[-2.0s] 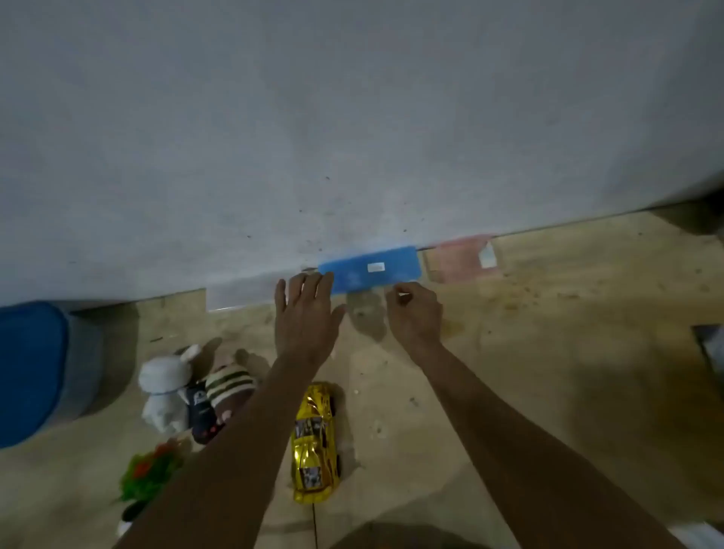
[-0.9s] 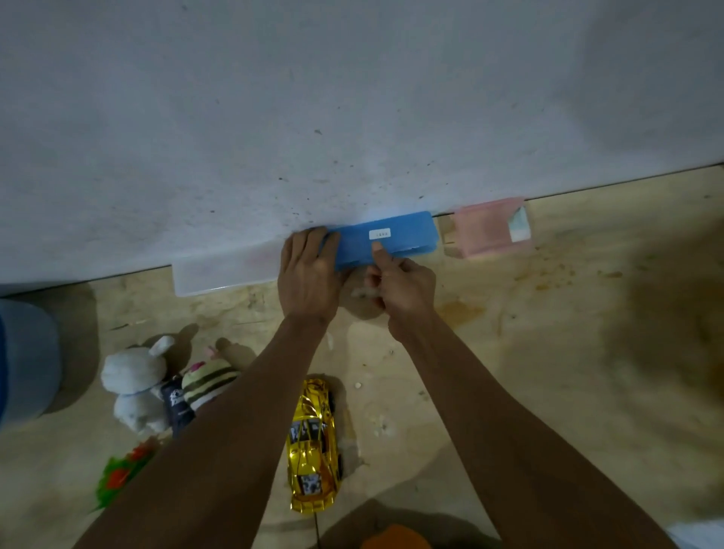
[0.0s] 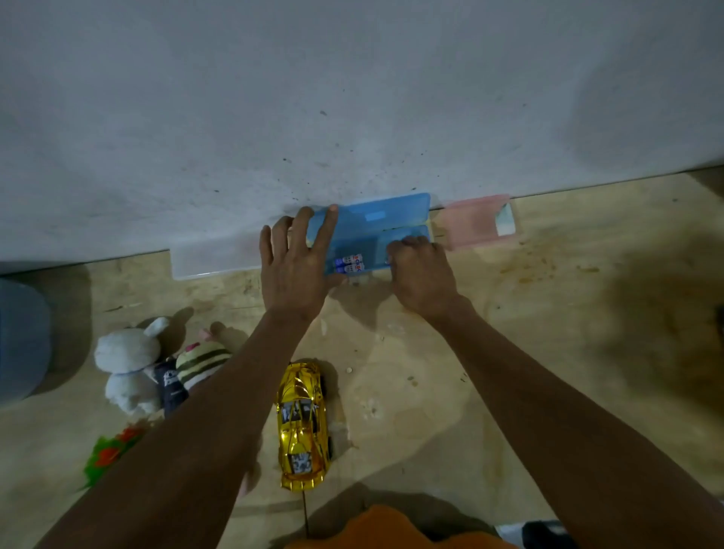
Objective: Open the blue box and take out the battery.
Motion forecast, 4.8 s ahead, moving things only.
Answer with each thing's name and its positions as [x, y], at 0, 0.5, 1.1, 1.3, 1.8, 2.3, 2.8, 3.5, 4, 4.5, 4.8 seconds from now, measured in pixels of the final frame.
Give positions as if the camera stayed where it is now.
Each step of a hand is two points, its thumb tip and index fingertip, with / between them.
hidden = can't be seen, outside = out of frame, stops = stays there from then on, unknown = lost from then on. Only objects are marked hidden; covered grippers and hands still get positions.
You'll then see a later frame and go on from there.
bunch of blue batteries: [348, 264] [348, 264] [349, 262] [351, 262] [372, 271] [383, 290] [383, 293] [392, 297] stops
left hand: [342, 280]/[324, 209] [338, 277]/[325, 208] [338, 277]/[323, 208] [338, 277]/[325, 208] [340, 279]/[326, 207] [343, 280]/[326, 207] [343, 280]/[325, 206] [343, 279]/[325, 215] [342, 267]/[336, 239] [353, 252]/[334, 234] [344, 261]/[342, 222]
right hand: [400, 264]/[394, 255] [364, 266]/[366, 254] [344, 264]/[356, 256] [345, 272]/[355, 262] [374, 275]/[375, 267] [384, 302]/[389, 276] [383, 304]/[397, 274] [398, 230]/[418, 191] [407, 251]/[410, 237] [399, 240]/[405, 229] [400, 250]/[404, 227]

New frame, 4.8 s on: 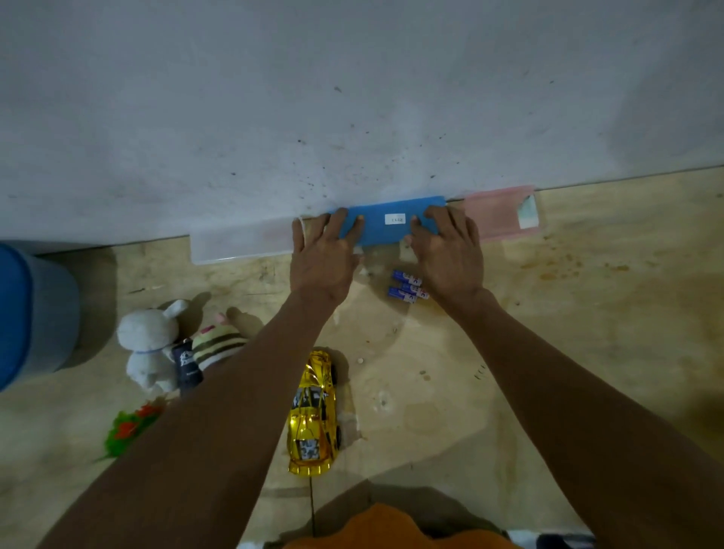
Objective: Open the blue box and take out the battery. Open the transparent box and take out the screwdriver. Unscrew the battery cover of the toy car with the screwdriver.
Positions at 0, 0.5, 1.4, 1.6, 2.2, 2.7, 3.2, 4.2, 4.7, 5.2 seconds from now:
transparent plastic box: [247, 241] [247, 241] [242, 242] [243, 240] [230, 250] [237, 242] [232, 242] [239, 249] stops
red and clear screwdriver: hidden hidden hidden hidden [223, 262] [223, 262] [217, 251] [404, 406] [461, 465] outside
gold toy car: [313, 413] [313, 413] [313, 413] [313, 413] [313, 413] [313, 413] [313, 413] [309, 399] [322, 407] [305, 510]
left hand: [359, 251]/[358, 211] [251, 284]/[240, 250] [214, 264]/[205, 235] [217, 263]/[206, 232] [213, 284]/[183, 225] [208, 281]/[177, 216] [212, 278]/[173, 218] [353, 438]/[324, 385] [353, 457]/[347, 407] outside/[295, 509]
right hand: [416, 241]/[422, 218] [318, 272]/[324, 264] [248, 251]/[236, 269] [243, 244]/[233, 264] [221, 229]/[222, 243] [238, 252]/[245, 254] [224, 252]/[230, 247] [391, 388]/[407, 384] [439, 441]/[461, 442] [383, 548]/[410, 514]

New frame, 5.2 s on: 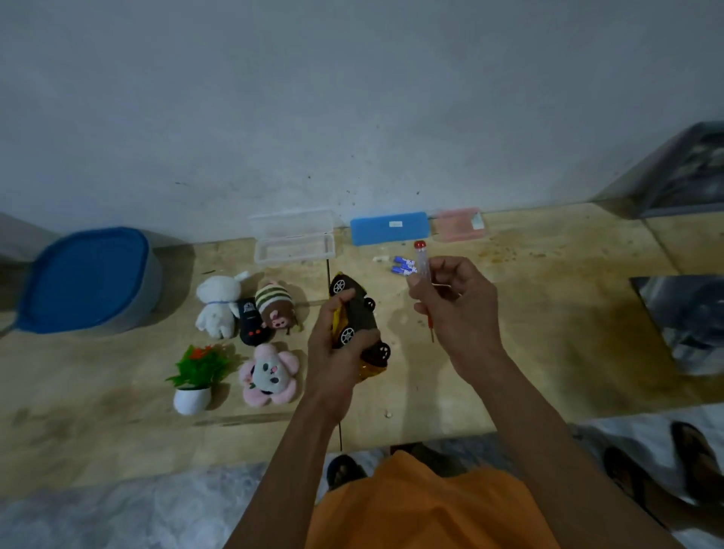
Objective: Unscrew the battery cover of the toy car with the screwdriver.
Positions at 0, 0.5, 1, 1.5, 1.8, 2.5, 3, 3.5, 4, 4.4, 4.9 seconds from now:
red and clear screwdriver: [425, 289] [355, 338] [332, 343] [336, 358] [330, 355] [291, 353] [283, 363] [296, 371] [298, 366] [334, 344] [306, 369]
gold toy car: [358, 327] [288, 444] [258, 471] [244, 492] [234, 490] [220, 483] [209, 494] [213, 513] [224, 504] [217, 495] [226, 467]
left hand: [380, 335]/[361, 293] [335, 410]/[312, 342] [325, 402]/[291, 332] [323, 415]/[289, 341] [318, 414]/[282, 340] [315, 412]/[283, 336] [310, 415]/[275, 339] [315, 427]/[279, 351] [317, 430]/[284, 349] [318, 435]/[282, 341] [316, 425]/[281, 331]
right hand: [412, 276]/[423, 269] [347, 326]/[367, 301] [325, 335]/[365, 268] [331, 347]/[380, 285] [323, 346]/[372, 283] [295, 343]/[304, 280] [289, 353]/[301, 291] [300, 355]/[308, 294] [300, 349]/[315, 285] [305, 329]/[299, 306] [277, 377]/[275, 367]

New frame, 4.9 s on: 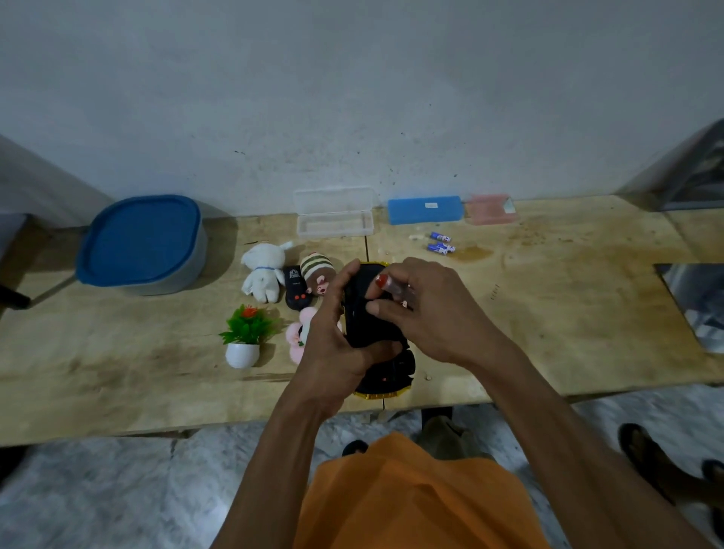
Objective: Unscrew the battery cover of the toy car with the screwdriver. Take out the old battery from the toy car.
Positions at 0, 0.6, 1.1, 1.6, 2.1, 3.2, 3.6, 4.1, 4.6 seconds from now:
red and clear screwdriver: [398, 292] [429, 287] [477, 235] [451, 302] [467, 301] [492, 297] stops
gold toy car: [378, 331] [385, 317] [383, 280] [396, 278] [415, 282] [421, 277] [433, 266] [431, 275] [437, 279]
black battery cover: [374, 325] [386, 303] [453, 241] [448, 300] [466, 293] stops
blue AA battery: hidden hidden [385, 280] [385, 280] [385, 280] [385, 280] [385, 280] [416, 273] [423, 271]
left hand: [397, 351]/[365, 266] [404, 335]/[377, 258] [401, 295]/[365, 234] [414, 292]/[378, 239] [432, 297]/[398, 243] [444, 299]/[404, 239] [454, 288]/[417, 225] [452, 298]/[414, 233] [461, 302]/[423, 236]
right hand: [367, 303]/[366, 293] [394, 290]/[396, 286] [448, 249]/[450, 246] [436, 314]/[439, 313] [456, 305]/[449, 303] [458, 251]/[454, 248] [452, 252]/[439, 252] [454, 251]/[444, 253] [446, 246]/[444, 246]

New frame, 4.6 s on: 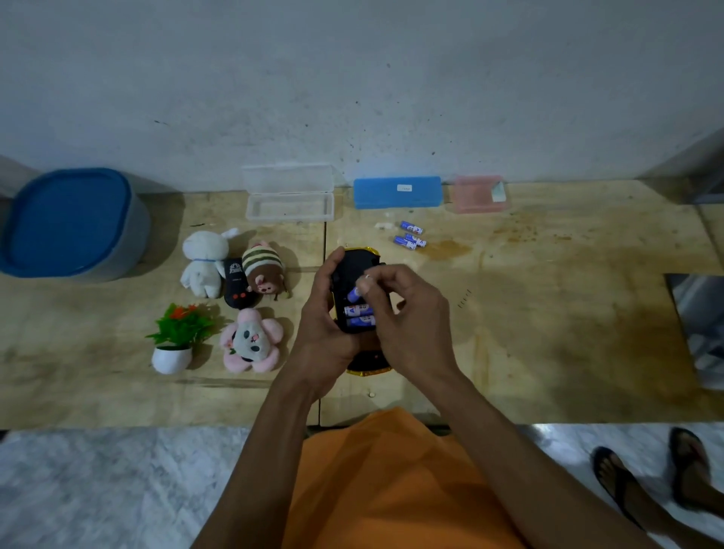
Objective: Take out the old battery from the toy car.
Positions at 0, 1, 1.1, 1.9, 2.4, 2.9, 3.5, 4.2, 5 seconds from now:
gold toy car: [362, 311] [335, 288] [344, 285] [352, 283] [353, 287] [352, 289] [350, 276] [350, 284] [316, 308]
blue AA battery: [358, 291] [410, 279] [397, 274] [373, 273] [375, 279] [404, 246] hidden hidden hidden
blue AA battery: [359, 310] [359, 310] [359, 310] [342, 288] [331, 275] [395, 251] hidden hidden hidden
blue AA battery: [361, 321] [361, 321] [361, 321] [361, 321] [361, 321] [361, 321] [351, 279] [350, 279] [428, 268]
left hand: [387, 342]/[351, 254] [357, 330]/[321, 236] [361, 325]/[328, 232] [365, 329]/[343, 232] [371, 326]/[343, 233] [370, 330]/[336, 235] [372, 318]/[331, 225] [373, 324]/[331, 234] [341, 347]/[304, 266]
right hand: [367, 278]/[365, 276] [390, 287]/[379, 284] [370, 282]/[364, 281] [344, 288]/[345, 280] [341, 291]/[343, 286] [395, 218]/[379, 232] [377, 287]/[368, 283] [376, 280]/[364, 281] [422, 241]/[417, 257]

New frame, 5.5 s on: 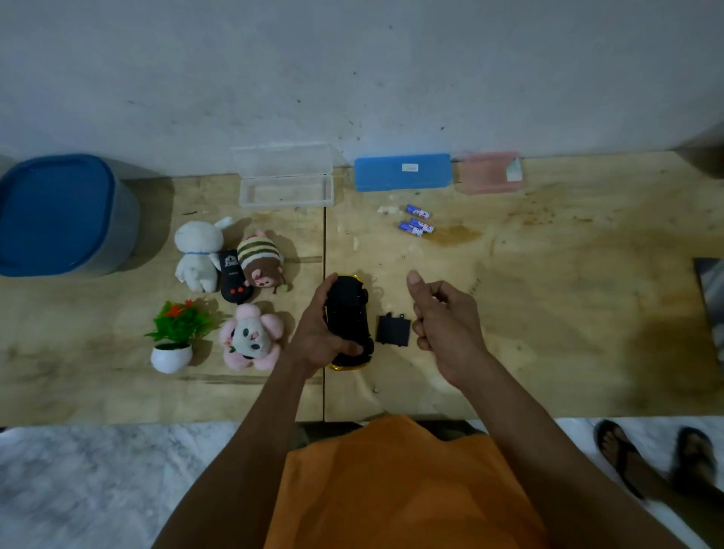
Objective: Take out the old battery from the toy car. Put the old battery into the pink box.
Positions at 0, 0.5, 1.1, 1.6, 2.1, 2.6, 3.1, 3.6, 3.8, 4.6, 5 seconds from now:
gold toy car: [348, 321] [343, 322] [327, 296] stops
pink plastic box: [492, 172] [492, 172] [492, 172] [492, 172] [496, 167] [507, 146] [500, 154] [506, 156] stops
left hand: [364, 359]/[342, 279] [343, 363]/[333, 281] [384, 257]/[369, 219] [471, 192]/[471, 169] [475, 185]/[468, 162] [489, 181]/[480, 131] [488, 183]/[479, 133] [476, 187]/[481, 140] [473, 187]/[479, 157] [477, 186]/[479, 167] [421, 209]/[417, 186]
right hand: [411, 273]/[419, 298] [389, 272]/[390, 298] [499, 219]/[503, 222] [505, 183]/[504, 186] [501, 172]/[506, 189] [515, 135]/[512, 131] [510, 165]/[506, 154] [529, 149]/[533, 132] [524, 160]/[525, 157] [511, 187]/[508, 179] [467, 201]/[465, 196]

